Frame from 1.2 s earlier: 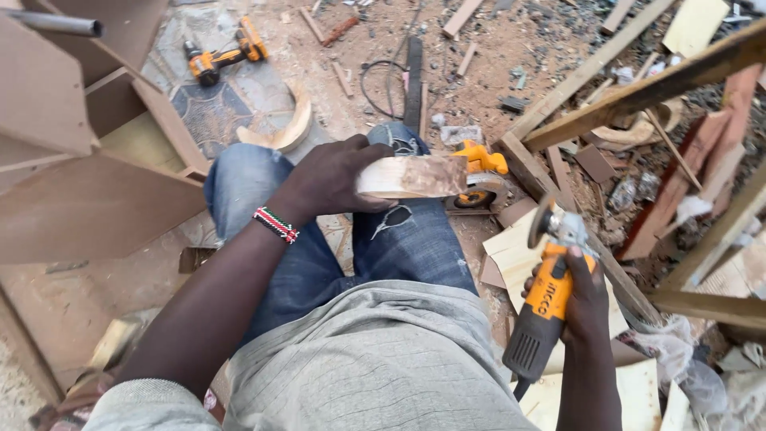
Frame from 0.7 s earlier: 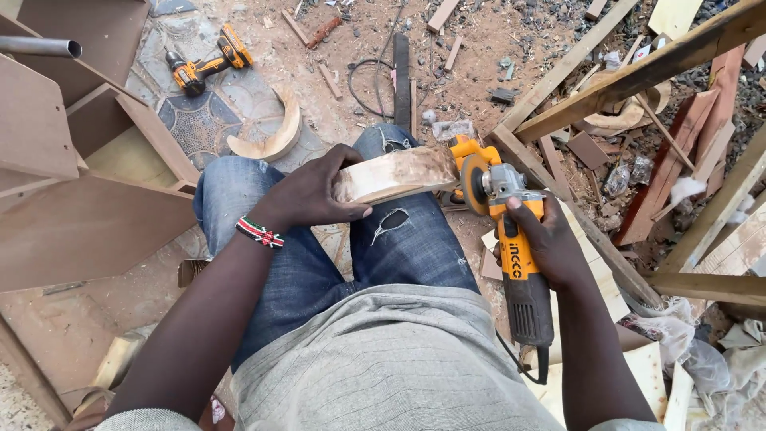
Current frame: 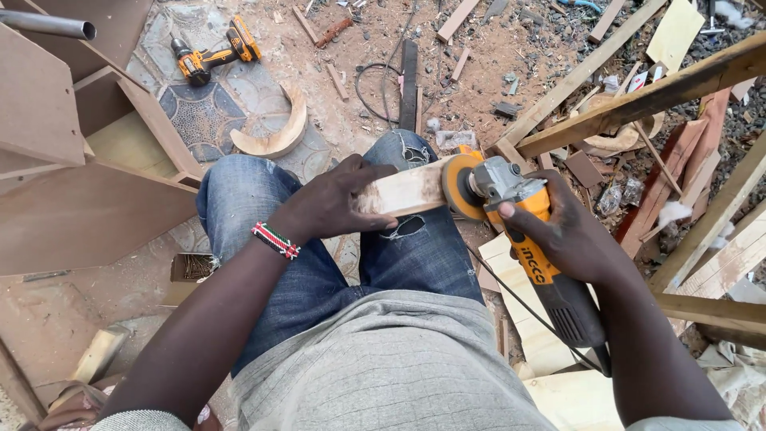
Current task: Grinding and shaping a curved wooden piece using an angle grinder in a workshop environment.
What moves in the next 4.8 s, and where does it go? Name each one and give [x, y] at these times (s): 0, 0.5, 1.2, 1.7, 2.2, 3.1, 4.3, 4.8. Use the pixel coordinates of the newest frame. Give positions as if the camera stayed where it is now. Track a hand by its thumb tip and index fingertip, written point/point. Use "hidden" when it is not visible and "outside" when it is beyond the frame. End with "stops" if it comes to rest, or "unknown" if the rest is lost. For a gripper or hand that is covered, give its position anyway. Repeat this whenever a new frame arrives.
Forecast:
orange and black angle grinder: [533, 245] [550, 255] [543, 250] [531, 259] [542, 169] [530, 248] stops
curved wooden piece with blue marks: [407, 192] [404, 201] [396, 208] stops
left hand: [391, 223]/[397, 169] [388, 228]/[405, 183] [382, 236]/[385, 177] [380, 236]/[380, 179] [378, 235]/[388, 191] [381, 235]/[385, 189] [383, 237]/[385, 191] [385, 237]/[376, 196]
right hand: [506, 207]/[519, 190] [519, 219]/[541, 191] [507, 219]/[535, 183] [485, 245]/[511, 201] [499, 133]/[522, 126] [483, 243]/[500, 190] [486, 235]/[511, 187] [486, 245]/[515, 190]

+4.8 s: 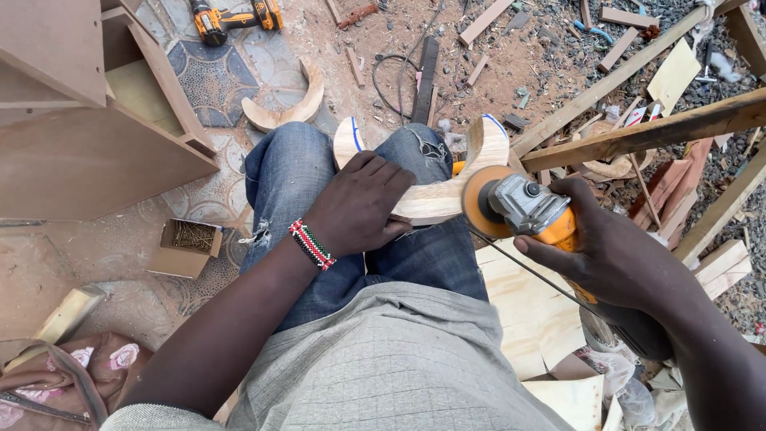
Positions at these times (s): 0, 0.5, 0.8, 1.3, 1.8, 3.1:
orange and black angle grinder: [565, 254] [581, 231] [580, 178] [583, 191] [590, 199] [579, 253]
right hand: [519, 248]/[549, 199] [542, 203]/[556, 171] [534, 143]/[556, 127] [533, 156]/[562, 141] [544, 164]/[567, 149] [545, 227]/[562, 183]

